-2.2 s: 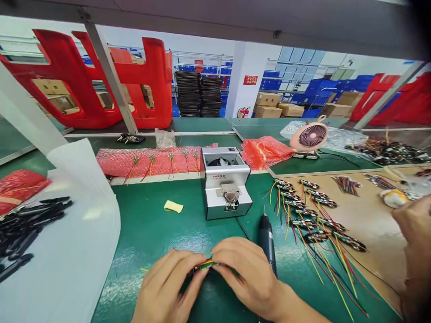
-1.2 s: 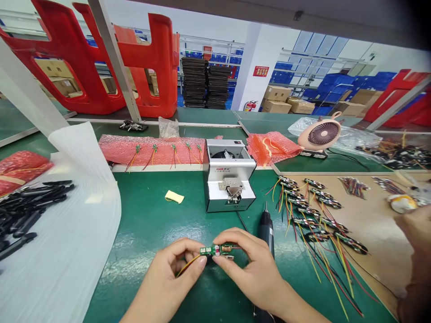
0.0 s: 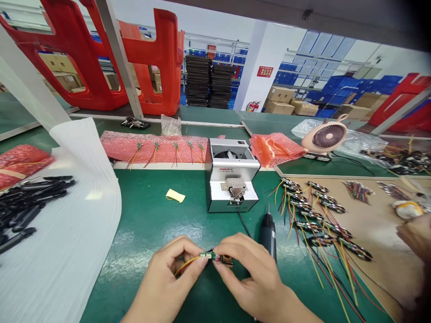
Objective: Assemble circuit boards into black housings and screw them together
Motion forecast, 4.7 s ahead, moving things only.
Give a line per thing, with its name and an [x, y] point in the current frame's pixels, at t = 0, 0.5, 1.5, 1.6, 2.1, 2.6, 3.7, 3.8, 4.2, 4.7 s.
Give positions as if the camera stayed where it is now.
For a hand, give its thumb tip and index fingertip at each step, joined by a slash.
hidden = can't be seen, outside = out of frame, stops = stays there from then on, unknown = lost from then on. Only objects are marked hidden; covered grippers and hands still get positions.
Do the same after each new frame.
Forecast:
green circuit board with colored wires: [215, 257] [218, 270] [224, 268] [224, 268] [222, 267] [219, 266] [207, 257] [204, 256] [198, 258] [199, 260]
black plastic housing: [209, 252] [209, 252] [209, 252] [209, 252] [209, 252] [209, 252] [209, 263] [208, 262] [203, 263] [203, 267]
left hand: [206, 255]/[205, 268] [194, 288]/[211, 275] [196, 292]/[212, 278] [197, 291]/[212, 278] [193, 290]/[211, 277] [196, 277]/[211, 276] [204, 254]/[197, 261] [203, 255]/[197, 262] [198, 262]/[195, 265] [195, 271]/[193, 280]
right hand: [221, 262]/[216, 258] [223, 268]/[220, 270] [228, 269]/[229, 265] [228, 269]/[228, 267] [229, 265]/[227, 268] [225, 266]/[222, 270] [208, 260]/[203, 257] [207, 260]/[203, 257] stops

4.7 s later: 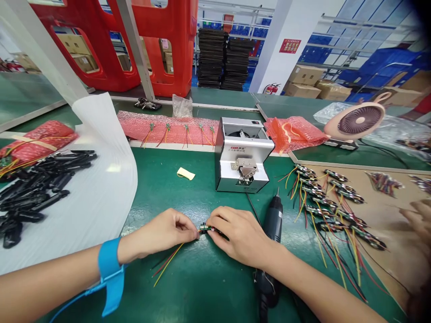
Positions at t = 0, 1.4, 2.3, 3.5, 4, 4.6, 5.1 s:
green circuit board with colored wires: [206, 228] [210, 227] [212, 230] [210, 228] [206, 225] [213, 225] [217, 227]
left hand: [202, 236]/[200, 243] [207, 236]/[202, 248] [209, 234]/[206, 249] [203, 227]/[207, 226] [204, 228]/[206, 224] [204, 225]/[206, 228] [204, 225]/[206, 229]
right hand: [212, 230]/[208, 228] [210, 229]/[210, 228] [212, 231]/[213, 231] [211, 230]/[210, 228] [212, 227]/[206, 228] [211, 230]/[211, 221] [223, 234]/[221, 222]

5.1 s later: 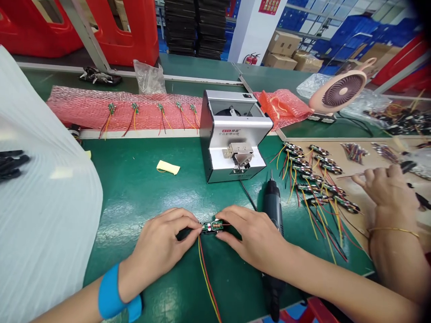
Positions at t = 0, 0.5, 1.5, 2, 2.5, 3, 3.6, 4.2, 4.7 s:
black plastic housing: [211, 230] [213, 229] [212, 227] [210, 228] [209, 228] [208, 228] [209, 222] [214, 224] [214, 221]
left hand: [198, 227]/[201, 232] [199, 230]/[203, 229] [198, 228]/[201, 228] [196, 227]/[198, 232] [199, 224]/[200, 222] [200, 225]/[199, 224] [202, 230]/[201, 245] [207, 233]/[200, 244] [205, 237]/[200, 225]
right hand: [220, 233]/[216, 220] [222, 232]/[219, 230] [220, 231]/[216, 221] [221, 230]/[218, 229] [219, 228]/[221, 227] [209, 236]/[205, 221] [207, 229]/[200, 220] [206, 224]/[202, 228] [206, 225]/[201, 223]

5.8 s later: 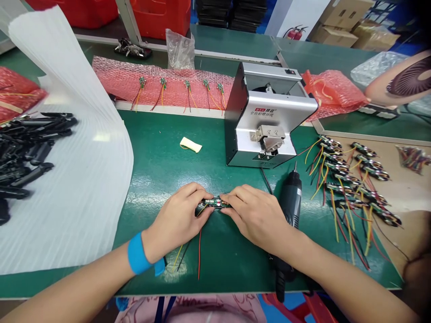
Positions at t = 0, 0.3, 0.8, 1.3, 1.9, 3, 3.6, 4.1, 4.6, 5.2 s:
left hand: [209, 206]/[214, 199] [211, 208]/[213, 198] [204, 219]/[199, 210] [205, 225]/[208, 211] [206, 231]/[213, 210] [202, 217]/[213, 217] [199, 215]/[205, 213] [200, 215]/[208, 213] [198, 219]/[208, 214] [198, 219]/[209, 215]
right hand: [224, 207]/[223, 201] [224, 206]/[223, 199] [224, 209]/[223, 202] [225, 210]/[224, 203] [225, 210]/[225, 204] [226, 210]/[223, 205] [226, 211]/[225, 207] stops

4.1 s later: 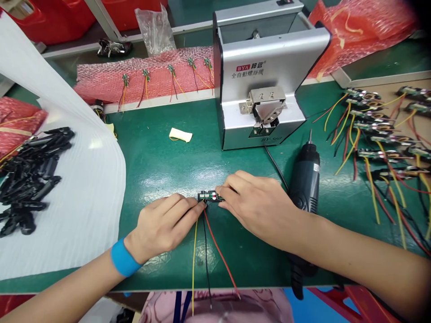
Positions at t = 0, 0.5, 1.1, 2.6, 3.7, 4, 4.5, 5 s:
left hand: [195, 209]/[202, 206] [195, 213]/[203, 207] [191, 214]/[203, 209] [197, 215]/[207, 210] [204, 199]/[204, 199] [202, 198]/[203, 200] [199, 196]/[198, 202] [197, 198]/[201, 200]
right hand: [223, 202]/[224, 197] [223, 202]/[225, 199] [222, 203]/[224, 200] [227, 202]/[209, 196] [229, 201]/[211, 197] [231, 200]/[214, 189] [222, 204]/[215, 189] [221, 203]/[219, 198]

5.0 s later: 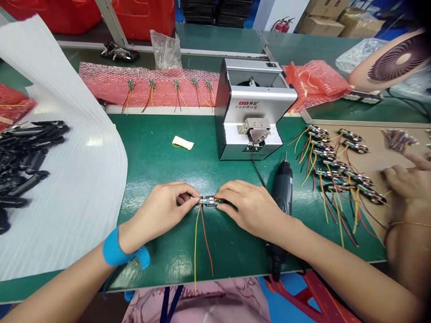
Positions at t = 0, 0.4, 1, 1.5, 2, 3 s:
left hand: [199, 198]/[201, 201] [199, 199]/[200, 204] [182, 217]/[201, 205] [179, 222]/[201, 207] [185, 215]/[201, 204] [204, 204]/[210, 197]
right hand: [219, 204]/[216, 200] [219, 203]/[216, 201] [220, 207]/[214, 200] [235, 208]/[223, 204] [232, 206]/[223, 199] unknown

